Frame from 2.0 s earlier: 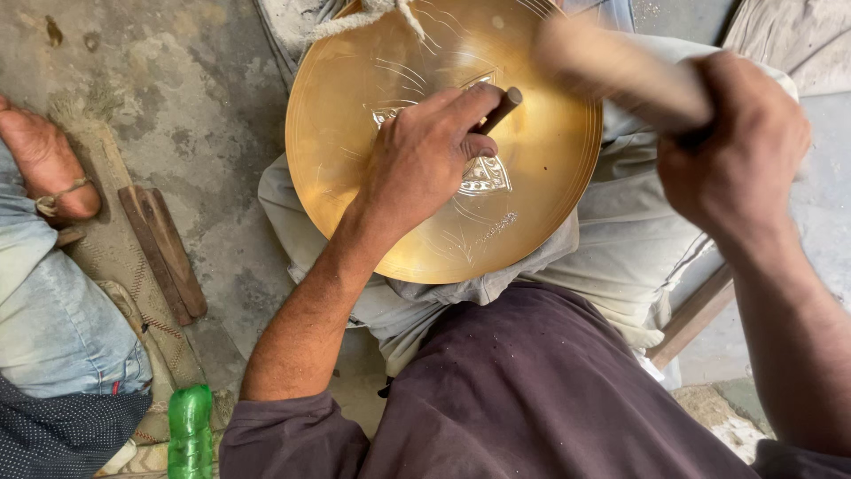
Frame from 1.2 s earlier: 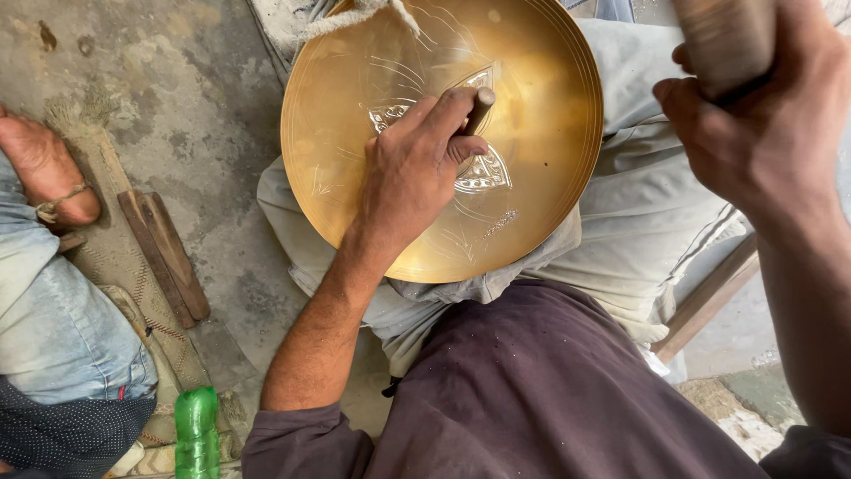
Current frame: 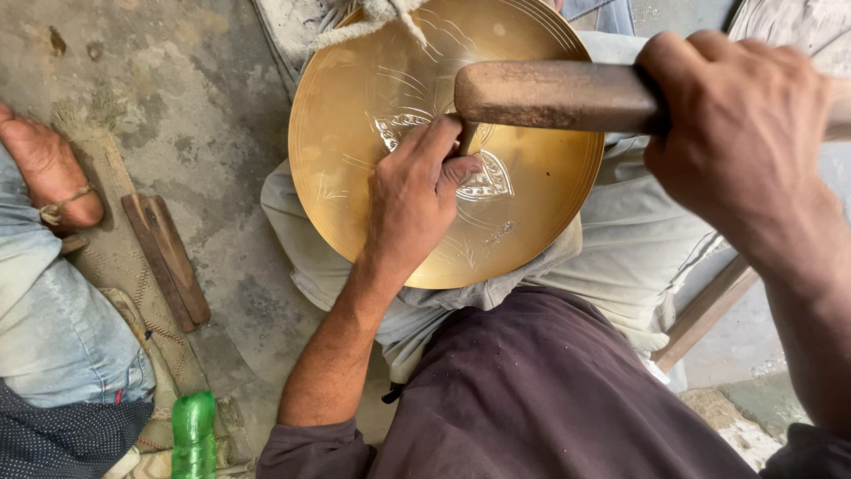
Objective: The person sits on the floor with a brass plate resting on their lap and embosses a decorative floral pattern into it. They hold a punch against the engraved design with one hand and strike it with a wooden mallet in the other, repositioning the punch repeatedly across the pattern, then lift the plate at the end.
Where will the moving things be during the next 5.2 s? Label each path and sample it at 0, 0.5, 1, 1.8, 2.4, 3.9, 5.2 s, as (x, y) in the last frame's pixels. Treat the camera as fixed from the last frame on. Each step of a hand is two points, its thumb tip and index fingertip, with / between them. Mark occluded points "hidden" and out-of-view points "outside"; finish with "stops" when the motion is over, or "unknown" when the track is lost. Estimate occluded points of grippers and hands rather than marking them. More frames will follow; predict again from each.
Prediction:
wooden mallet stick: (638, 97) (753, 66) (754, 168) (741, 196) (741, 195) (744, 210) (593, 90)
metal engraving punch: (467, 136) (338, 198) (313, 270) (346, 307) (360, 302) (407, 271) (435, 189)
engraved brass plate: (447, 134) (447, 134) (447, 134) (447, 134) (447, 134) (473, 138) (467, 132)
left hand: (483, 153)/(463, 128) (376, 199)/(353, 192) (335, 266)/(311, 257) (369, 305)/(351, 296) (378, 299)/(361, 290) (420, 257)/(411, 266) (462, 171)/(440, 164)
right hand: (678, 95)/(667, 88) (679, 122)/(728, 86) (694, 186)/(712, 180) (685, 202)/(709, 189) (688, 205)/(704, 195) (683, 236)/(697, 222) (554, 68)/(555, 48)

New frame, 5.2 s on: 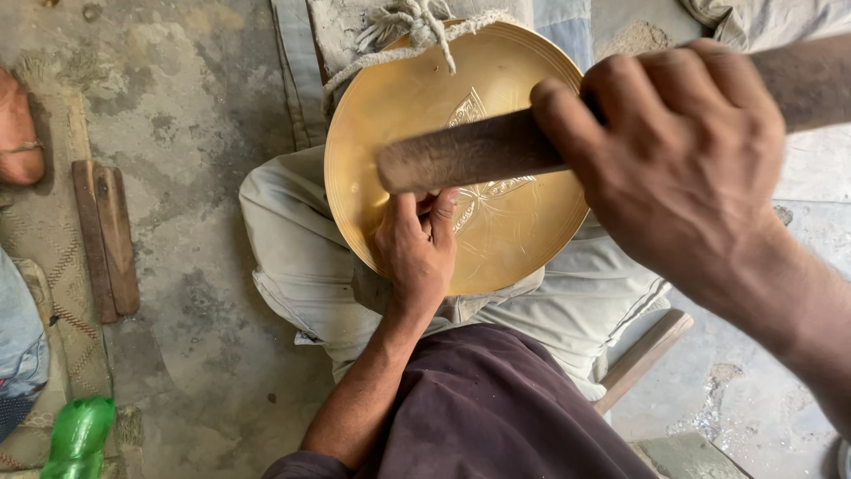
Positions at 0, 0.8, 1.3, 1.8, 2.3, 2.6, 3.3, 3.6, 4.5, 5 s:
wooden mallet stick: (585, 130) (620, 163) (656, 237) (606, 226) (614, 211) (623, 159) (580, 132) (560, 139) (637, 191) (608, 164)
metal engraving punch: (425, 202) (472, 176) (490, 177) (511, 200) (509, 193) (475, 173) (430, 191) (437, 192) (501, 189) (481, 178)
left hand: (454, 190)/(434, 181) (483, 193)/(471, 160) (490, 196)/(505, 151) (488, 199)/(528, 184) (480, 196)/(518, 174) (476, 188)/(486, 155) (457, 197)/(432, 178) (463, 196)/(442, 193) (484, 208)/(506, 170) (479, 193)/(482, 165)
right hand: (557, 108)/(561, 92) (664, 180)/(660, 145) (641, 276)/(664, 248) (624, 248)/(638, 223) (626, 237)/(640, 215) (634, 189)/(642, 145) (644, 152)/(623, 106) (635, 152)/(596, 94) (638, 233)/(658, 191) (660, 197)/(654, 158)

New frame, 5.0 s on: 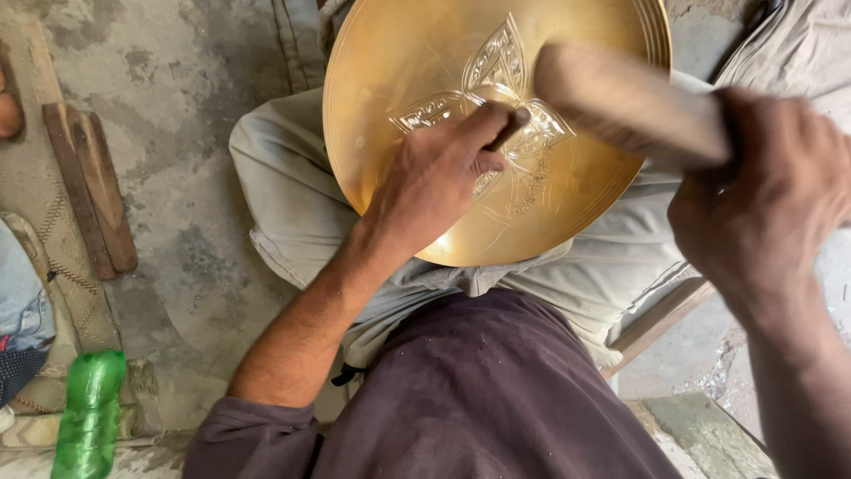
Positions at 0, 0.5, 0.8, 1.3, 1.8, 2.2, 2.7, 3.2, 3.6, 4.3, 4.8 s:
wooden mallet stick: (665, 117) (731, 81) (641, 111) (702, 144) (778, 120) (686, 122) (673, 121) (669, 137) (768, 101) (669, 102) (681, 95)
metal engraving punch: (507, 132) (479, 131) (489, 131) (463, 104) (526, 129) (525, 134) (522, 131) (518, 133) (516, 130) (510, 123) (506, 122)
left hand: (504, 149)/(510, 116) (496, 152)/(481, 118) (497, 148)/(487, 123) (490, 129)/(461, 107) (519, 159)/(526, 116) (516, 160)/(525, 122) (520, 158)/(522, 121) (512, 155)/(516, 125) (514, 152)/(515, 122) (509, 148)/(520, 109) (507, 147)/(513, 109)
right hand: (724, 159)/(729, 111) (702, 131)/(758, 42) (709, 134)/(696, 80) (719, 191)/(739, 136) (686, 181)/(752, 122) (703, 150)/(718, 126) (715, 151)/(711, 110) (721, 155)/(717, 115) (709, 163)/(725, 109) (725, 138)/(727, 86) (726, 136)/(740, 80)

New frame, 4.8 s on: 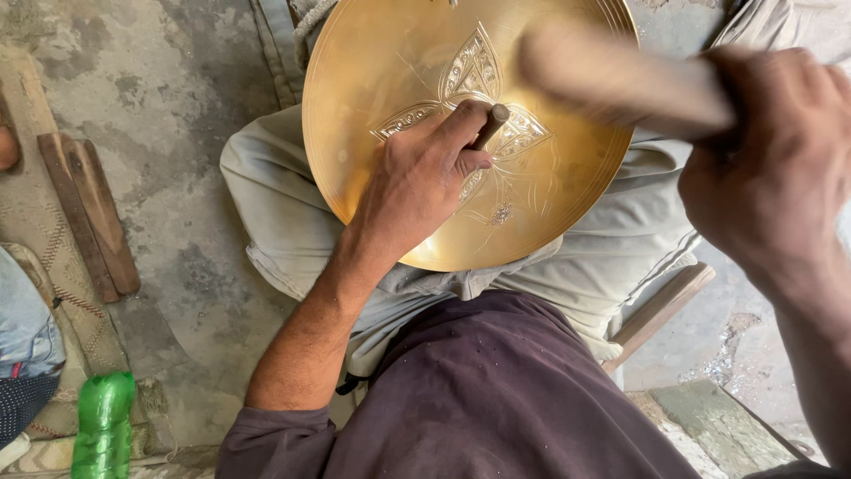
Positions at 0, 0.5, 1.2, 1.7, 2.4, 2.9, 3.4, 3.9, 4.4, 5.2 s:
wooden mallet stick: (658, 90) (726, 69) (648, 70) (664, 52) (729, 53) (638, 91) (769, 38) (757, 153) (742, 189) outside
metal engraving punch: (488, 128) (482, 126) (478, 124) (474, 124) (468, 129) (469, 130) (465, 129) (292, 222) (408, 217) (466, 117)
left hand: (491, 152)/(493, 114) (492, 156)/(482, 112) (492, 155)/(478, 110) (490, 155)/(470, 109) (484, 153)/(467, 110) (486, 150)/(466, 114) (484, 156)/(466, 110) (329, 221)/(302, 215) (436, 227)/(404, 205) (488, 144)/(462, 113)
right hand: (706, 129)/(715, 74) (680, 125)/(695, 66) (706, 108)/(706, 58) (726, 102)/(705, 54) (691, 100)/(708, 21) (712, 115)/(701, 53) (694, 95)/(693, 40) (681, 199)/(695, 193) (686, 206)/(690, 200) (684, 86)/outside

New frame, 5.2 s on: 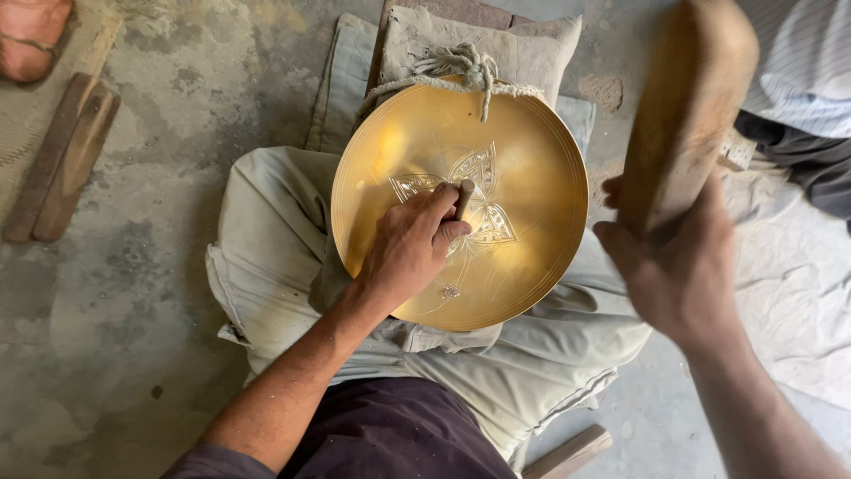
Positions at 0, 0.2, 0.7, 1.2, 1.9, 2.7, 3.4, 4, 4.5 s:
wooden mallet stick: (681, 133) (626, 146) (612, 200) (609, 169) (611, 205) (639, 196) (621, 202) (580, 189) (590, 176)
metal engraving punch: (461, 201) (466, 200) (471, 207) (478, 203) (475, 211) (484, 205) (454, 192) (461, 198) (466, 198)
left hand: (470, 228)/(459, 197) (469, 228)/(462, 199) (470, 226)/(468, 197) (474, 228)/(475, 196) (474, 231)/(475, 202) (474, 232)/(484, 199) (461, 219)/(457, 187) (460, 224)/(454, 201) (460, 223)/(462, 194)
right hand: (615, 225)/(653, 171) (636, 209)/(647, 156) (639, 200)/(617, 174) (634, 202)/(637, 166) (614, 217)/(654, 166) (628, 256)/(635, 213) (651, 257)/(656, 211) (627, 211)/(623, 178) (627, 211)/(624, 169)

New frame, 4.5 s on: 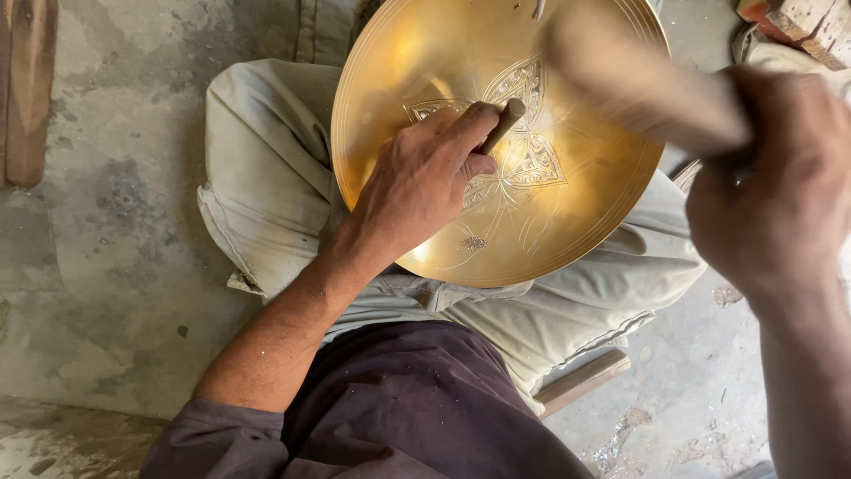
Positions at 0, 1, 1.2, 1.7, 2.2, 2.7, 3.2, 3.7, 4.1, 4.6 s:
wooden mallet stick: (672, 96) (746, 95) (772, 115) (781, 110) (707, 129) (646, 194) (699, 275) (675, 120) (779, 105) (764, 107)
left hand: (491, 160)/(496, 123) (497, 159)/(500, 123) (499, 162)/(503, 123) (498, 164)/(506, 120) (498, 160)/(509, 119) (500, 141)/(509, 115) (526, 152)/(512, 112) (525, 154)/(513, 116) (525, 155)/(507, 122) (526, 163)/(520, 121)
right hand: (716, 145)/(728, 86) (712, 152)/(724, 99) (695, 158)/(732, 96) (698, 169)/(716, 125) (716, 193)/(730, 147) (684, 235)/(694, 204) (635, 306)/(663, 293) (762, 150)/(801, 85) (768, 132)/(756, 70) (756, 149)/(761, 80)

